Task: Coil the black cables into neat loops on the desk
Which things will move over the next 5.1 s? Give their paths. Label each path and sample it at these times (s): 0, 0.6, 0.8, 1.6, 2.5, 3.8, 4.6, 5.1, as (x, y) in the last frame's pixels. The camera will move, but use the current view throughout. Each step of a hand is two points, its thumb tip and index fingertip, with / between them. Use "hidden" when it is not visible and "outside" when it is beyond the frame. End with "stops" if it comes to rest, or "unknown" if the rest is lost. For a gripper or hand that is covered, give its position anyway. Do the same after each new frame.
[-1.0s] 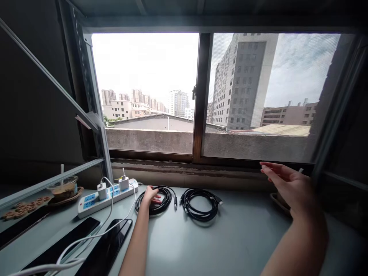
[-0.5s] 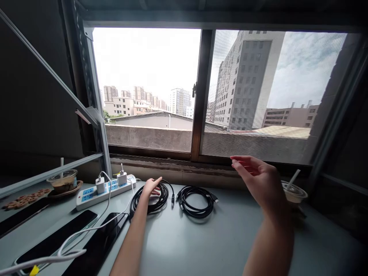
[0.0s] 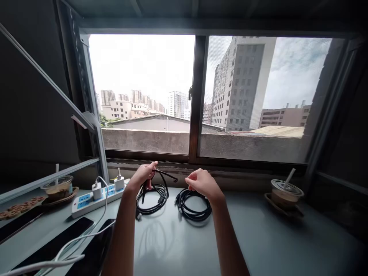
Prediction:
black cable with plugs: (154, 186) (173, 187) (191, 199) (203, 185) (184, 175) (181, 156) (180, 215) (177, 184)
left hand: (160, 162)/(154, 173) (180, 166)/(182, 157) (194, 177)/(198, 156) (195, 169)/(200, 161) (181, 158)/(183, 165) (95, 145)/(110, 154) (74, 162)/(93, 176) (93, 152)/(99, 166)
right hand: (186, 179)/(186, 187) (183, 165)/(182, 184) (187, 160)/(191, 180) (210, 150)/(212, 155) (182, 163)/(174, 184) (304, 168)/(280, 156) unknown

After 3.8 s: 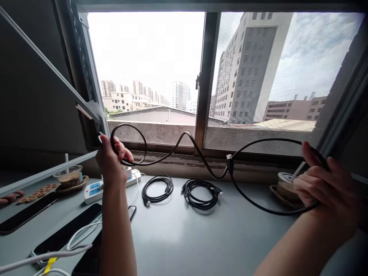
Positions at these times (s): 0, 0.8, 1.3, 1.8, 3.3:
black cable with plugs: (193, 146) (189, 204) (189, 174) (187, 164) (193, 169)
left hand: (103, 134)/(119, 143) (84, 151)/(104, 164) (101, 141)/(109, 155) (161, 130)/(162, 155) (184, 150)/(172, 188)

